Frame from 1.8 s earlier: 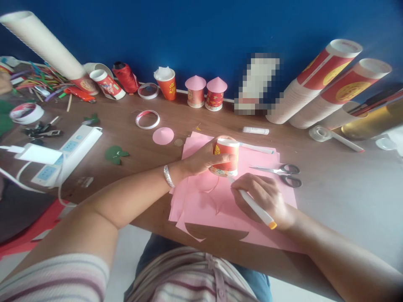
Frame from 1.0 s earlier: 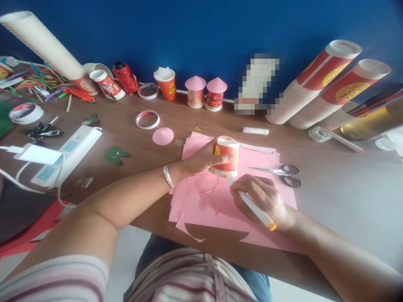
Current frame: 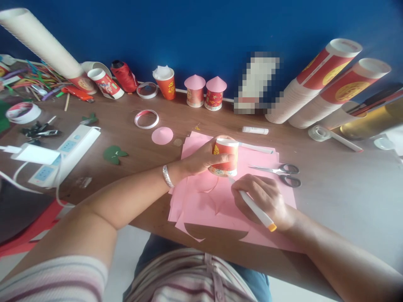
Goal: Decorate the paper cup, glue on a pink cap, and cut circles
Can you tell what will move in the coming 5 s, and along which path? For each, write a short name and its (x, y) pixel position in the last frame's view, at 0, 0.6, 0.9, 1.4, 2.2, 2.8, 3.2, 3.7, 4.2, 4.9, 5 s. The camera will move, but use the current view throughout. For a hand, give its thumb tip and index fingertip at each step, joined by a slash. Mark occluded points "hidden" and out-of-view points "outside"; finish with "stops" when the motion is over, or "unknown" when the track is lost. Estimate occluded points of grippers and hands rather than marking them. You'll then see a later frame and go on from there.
white marker with yellow end: (255, 209) (253, 209) (255, 211) (252, 208) (253, 208) (251, 215) (251, 215) (248, 217) (246, 215) (248, 215) (253, 201)
left hand: (235, 159)/(234, 147) (235, 158)/(234, 148) (235, 158)/(233, 147) (235, 158)/(234, 149) (235, 159)/(234, 150) (233, 158)/(234, 145) (231, 150)/(233, 139) (233, 153)/(237, 138) (225, 141)/(234, 136) (228, 150)/(234, 145) (227, 149)/(234, 146)
right hand: (241, 186)/(236, 195) (238, 187)/(233, 194) (238, 189)/(234, 196) (237, 187)/(232, 193) (237, 187)/(234, 194) (236, 194)/(230, 199) (234, 193)/(230, 202) (231, 197)/(228, 205) (232, 198)/(226, 200) (234, 202)/(228, 201) (244, 199)/(231, 197)

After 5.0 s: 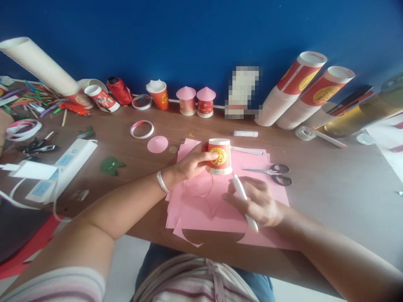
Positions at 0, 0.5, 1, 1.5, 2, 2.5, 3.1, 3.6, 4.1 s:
white marker with yellow end: (244, 201) (244, 172) (242, 174) (249, 165) (245, 161) (245, 160) (243, 162) (254, 164) (266, 179)
left hand: (218, 153)/(225, 150) (216, 151)/(221, 147) (220, 155)/(225, 145) (218, 152)/(222, 144) (218, 154)/(225, 143) (217, 156)/(225, 144) (224, 159)/(227, 146) (225, 165)/(228, 150) (232, 170)/(230, 152)
right hand: (236, 200)/(224, 199) (231, 173)/(231, 170) (232, 170)/(231, 172) (238, 164)/(236, 160) (237, 162)/(231, 154) (236, 161)/(232, 153) (227, 170)/(229, 152) (240, 161)/(237, 150) (248, 168)/(244, 160)

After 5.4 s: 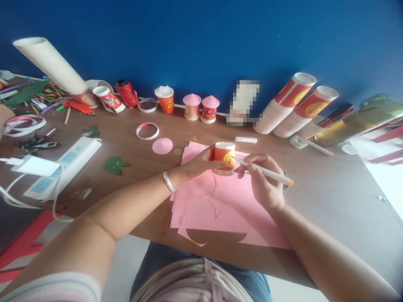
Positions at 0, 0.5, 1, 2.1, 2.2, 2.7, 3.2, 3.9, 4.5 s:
white marker with yellow end: (266, 172) (261, 175) (260, 174) (265, 167) (266, 166) (251, 181) (245, 180) (260, 161) (253, 157)

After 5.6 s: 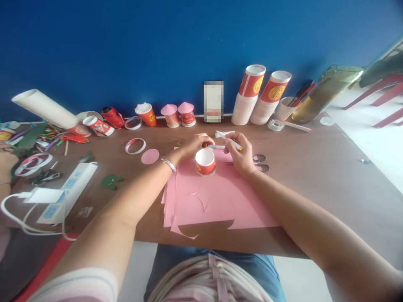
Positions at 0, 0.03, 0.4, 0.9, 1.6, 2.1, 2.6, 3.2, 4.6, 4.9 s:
white marker with yellow end: (230, 141) (230, 142) (230, 142) (231, 142) (228, 144) (223, 147) (221, 146) (231, 135) (220, 145) (218, 145)
left hand: (214, 150)/(214, 148) (214, 149)/(214, 148) (215, 147)/(214, 146) (203, 135)/(207, 133) (200, 152)/(204, 149) (199, 157)/(204, 152) (199, 159)/(204, 150) (205, 149)/(204, 141) (202, 144)/(202, 144) (203, 146)/(202, 146)
right hand: (226, 140)/(227, 140) (225, 140)/(226, 140) (224, 139)/(225, 141) (225, 137)/(226, 141) (224, 142)/(224, 142) (223, 147)/(224, 147) (219, 146)/(222, 145) (231, 136)/(231, 136) (222, 143)/(223, 147) (220, 141)/(224, 148)

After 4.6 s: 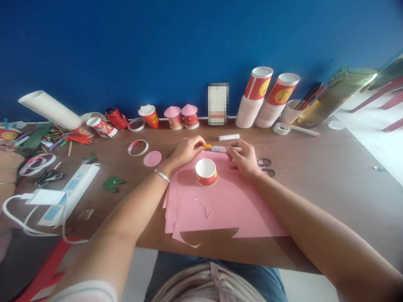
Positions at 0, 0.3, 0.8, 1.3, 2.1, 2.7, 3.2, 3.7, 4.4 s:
red paper cup with gold emblem: (206, 172) (206, 172) (206, 172) (206, 172) (206, 172) (206, 172) (206, 172) (210, 167) (203, 163)
white marker with yellow end: (224, 148) (222, 149) (222, 147) (215, 143) (211, 146) stops
white marker with teal end: (222, 152) (222, 152) (222, 152) (222, 152) (220, 149) (226, 145) (227, 144) (229, 150) (222, 156)
left hand: (206, 147)/(205, 147) (206, 149)/(206, 149) (209, 148)/(207, 150) (200, 146)/(201, 146) (210, 149)/(210, 147) (208, 156)/(209, 155) (191, 156)/(198, 146) (213, 171)/(217, 159) (203, 159)/(208, 155)
right hand: (226, 147)/(227, 150) (224, 145)/(228, 152) (225, 141)/(229, 150) (228, 151)/(227, 150) (222, 150)/(219, 149) (228, 148)/(224, 147) (229, 151)/(219, 146) (224, 152)/(221, 148) (207, 173)/(210, 158)

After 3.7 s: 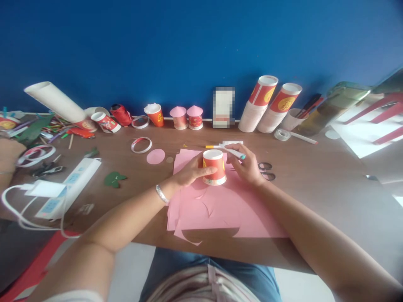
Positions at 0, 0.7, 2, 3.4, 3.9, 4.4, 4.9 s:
red paper cup with gold emblem: (214, 167) (208, 163) (208, 161) (205, 161) stops
white marker with teal end: (233, 152) (225, 157) (221, 178) (228, 172) (230, 170) (232, 171) (229, 178)
left hand: (218, 171)/(221, 160) (208, 159)/(213, 155) (214, 171)/(213, 153) (209, 169)/(211, 160) (209, 168)/(211, 161) (207, 167)/(209, 159) (208, 167)/(209, 162)
right hand: (229, 154)/(225, 149) (211, 173)/(215, 158) (218, 175)/(210, 173) (222, 168)/(216, 166) (224, 165)/(217, 164) (225, 166)/(220, 169) (222, 173)/(215, 172)

